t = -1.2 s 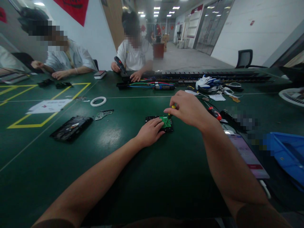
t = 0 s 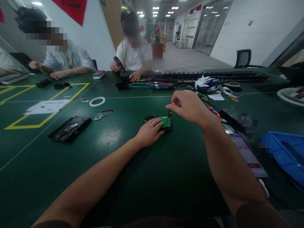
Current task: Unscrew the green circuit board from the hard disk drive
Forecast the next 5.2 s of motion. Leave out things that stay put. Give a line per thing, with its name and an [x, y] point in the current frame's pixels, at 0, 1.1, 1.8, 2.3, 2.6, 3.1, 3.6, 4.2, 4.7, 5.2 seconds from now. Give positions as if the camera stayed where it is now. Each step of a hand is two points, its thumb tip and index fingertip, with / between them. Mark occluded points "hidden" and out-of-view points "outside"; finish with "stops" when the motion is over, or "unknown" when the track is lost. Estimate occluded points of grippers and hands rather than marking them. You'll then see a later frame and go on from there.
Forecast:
right hand: [168, 106]/[172, 104] [169, 105]/[177, 106] [168, 108]/[172, 106] [169, 107]/[168, 107] [171, 106]/[167, 106] [171, 107]/[167, 107] [170, 107]/[167, 107] [171, 108]/[167, 106] [170, 107]/[167, 108] [170, 108]/[168, 109]

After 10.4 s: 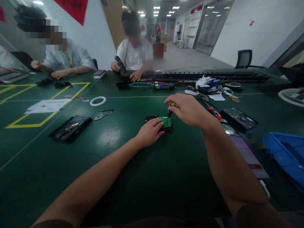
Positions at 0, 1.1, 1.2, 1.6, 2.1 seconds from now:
right hand: [169, 107]/[165, 105] [170, 108]/[165, 106] [171, 108]/[166, 108] [170, 109]/[166, 106] [166, 110]/[177, 111]

